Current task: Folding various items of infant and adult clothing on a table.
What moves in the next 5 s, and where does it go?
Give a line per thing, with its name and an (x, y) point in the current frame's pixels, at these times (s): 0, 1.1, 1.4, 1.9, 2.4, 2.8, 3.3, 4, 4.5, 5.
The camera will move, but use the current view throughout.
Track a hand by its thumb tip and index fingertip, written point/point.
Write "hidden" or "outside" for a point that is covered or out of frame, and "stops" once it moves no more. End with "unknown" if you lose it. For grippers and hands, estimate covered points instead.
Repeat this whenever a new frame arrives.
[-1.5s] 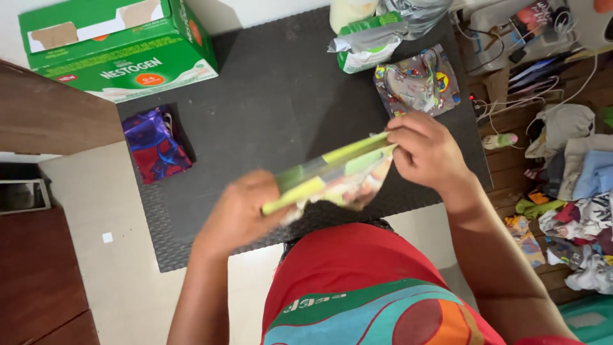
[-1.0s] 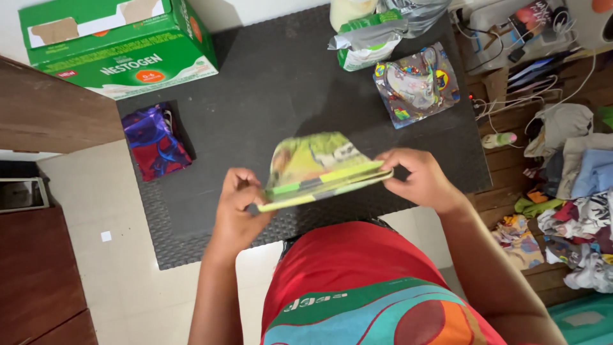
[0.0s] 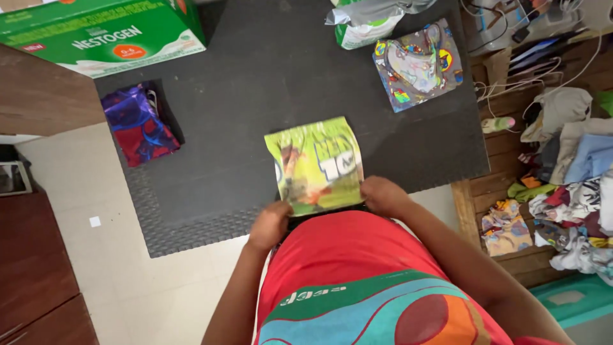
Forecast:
lime green cartoon shorts: (316, 166) (313, 149) (312, 144) (319, 144) (354, 136) (271, 184) (184, 228) (189, 211) stops
left hand: (283, 216)/(289, 211) (332, 175)/(319, 143) (339, 180)/(331, 147) (349, 158)/(348, 138) (314, 126)/(336, 110) (235, 181)/(241, 165) (159, 244)/(168, 230) (215, 225)/(202, 208) (271, 248)/(271, 232) (400, 256)/(405, 248)
right hand: (367, 197)/(365, 195) (327, 168)/(322, 142) (336, 153)/(332, 133) (387, 149)/(383, 141) (375, 144)/(362, 136) (310, 179)/(302, 163) (225, 206)/(218, 180) (243, 212)/(245, 189) (288, 226)/(290, 216) (402, 262)/(406, 254)

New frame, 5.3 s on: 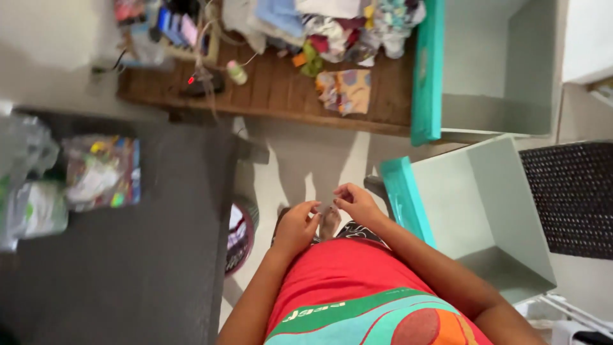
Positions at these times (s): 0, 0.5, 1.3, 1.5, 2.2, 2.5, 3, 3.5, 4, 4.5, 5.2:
white infant garment: (328, 7) (328, 7) outside outside (276, 55) (260, 124) (197, 271) (171, 299) (103, 329) (129, 286) (131, 289)
left hand: (317, 215)/(318, 203) (324, 107)/(323, 98) (295, 49)/(284, 31) (299, 34)/(293, 28) (283, 81)/(290, 88) (275, 140)/(265, 144) (228, 263)/(208, 267) (214, 325)/(177, 314) (170, 340)/(157, 332) (165, 294)/(159, 294) (197, 270)/(167, 268)
right hand: (337, 201)/(337, 194) (352, 112)/(352, 106) (330, 58)/(331, 52) (333, 59)/(333, 58) (305, 75)/(299, 61) (292, 135)/(282, 121) (232, 226)/(213, 211) (205, 250)/(194, 249) (172, 266)/(155, 274) (174, 242)/(166, 235) (180, 265)/(154, 266)

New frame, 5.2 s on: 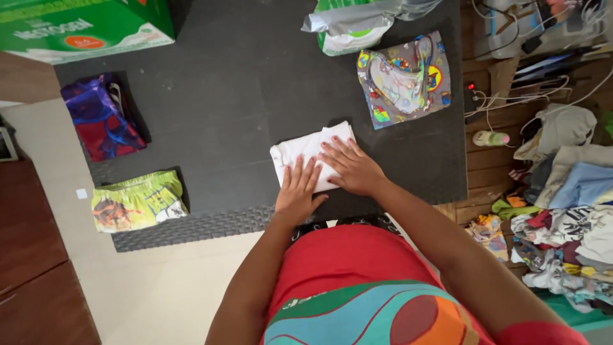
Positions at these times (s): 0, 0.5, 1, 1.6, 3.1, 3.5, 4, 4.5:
white infant garment: (312, 156) (309, 155) (310, 163) (246, 49) (186, 59) stops
cream tank top: (599, 240) (599, 240) (599, 240) (599, 240) (599, 240) (599, 240) (599, 240) (591, 202)
left hand: (327, 197)/(318, 165) (318, 179)/(314, 161) (273, 167)/(290, 157) (188, 52)/(186, 43) (366, 220)/(368, 212) (441, 251)/(445, 239) (514, 244)/(515, 236) (551, 200)/(552, 191)
right hand: (329, 180)/(320, 154) (344, 160)/(343, 136) (324, 168)/(311, 143) (234, 54)/(231, 39) (395, 241)/(393, 237) (464, 269)/(463, 263) (521, 261)/(520, 257) (559, 226)/(565, 223)

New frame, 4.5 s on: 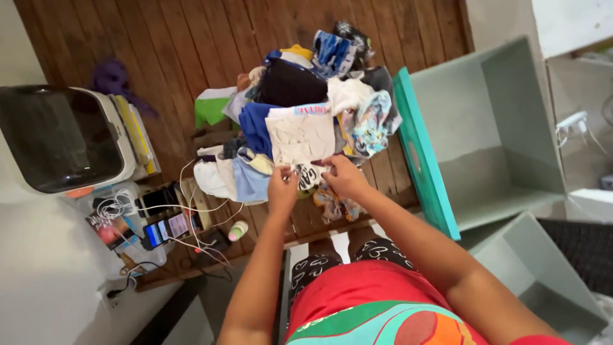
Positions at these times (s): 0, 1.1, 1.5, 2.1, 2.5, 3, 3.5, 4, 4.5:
cream tank top: (302, 140) (298, 230) outside outside hidden hidden hidden outside outside
left hand: (295, 174)/(289, 168) (338, 285)/(338, 279) (338, 341)/(339, 321) outside outside outside outside outside outside
right hand: (323, 175)/(324, 163) (344, 214)/(330, 205) (339, 326)/(329, 321) outside outside outside outside outside outside

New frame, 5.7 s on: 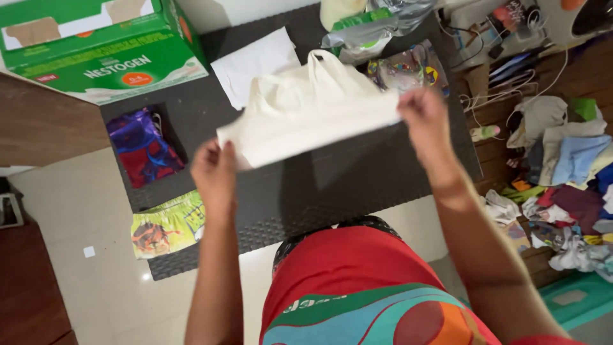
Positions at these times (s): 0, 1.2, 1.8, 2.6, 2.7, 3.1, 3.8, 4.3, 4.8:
cream tank top: (306, 113) (317, 187) (310, 174) (310, 174) (307, 178) (286, 185) (286, 191) (290, 184) (328, 196)
left hand: (228, 144)/(227, 143) (283, 181)/(277, 171) (286, 163)/(277, 152) (326, 197)/(322, 189) (327, 188)/(323, 185) (273, 192)/(288, 193) (281, 220)/(266, 201) (306, 227)/(302, 210) (302, 191)/(288, 190)
right hand: (400, 107)/(402, 100) (337, 162)/(341, 151) (330, 151)/(332, 135) (352, 184)/(371, 154) (351, 185)/(368, 157) (295, 209)/(301, 168) (319, 231)/(323, 222) (323, 218)/(322, 214) (348, 183)/(344, 152)

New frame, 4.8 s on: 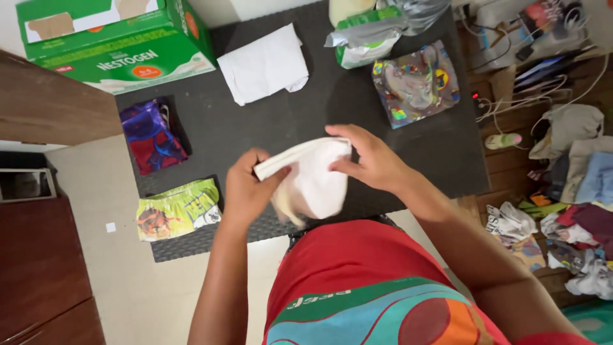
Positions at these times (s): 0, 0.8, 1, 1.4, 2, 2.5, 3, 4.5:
cream tank top: (310, 177) (328, 166) (319, 157) (315, 142) (297, 120) outside (231, 2) (310, 75)
left hand: (286, 170)/(271, 168) (308, 206)/(308, 197) (295, 168)/(288, 169) (299, 154)/(282, 156) (279, 141)/(276, 139) (227, 48)/(222, 46) (229, 57)/(228, 48) (411, 226)/(417, 216)
right hand: (331, 165)/(329, 131) (362, 192)/(356, 185) (343, 151)/(344, 143) (337, 139)/(352, 119) (322, 126)/(333, 121) (260, 17)/outside (263, 35)/(257, 9) (426, 236)/(423, 225)

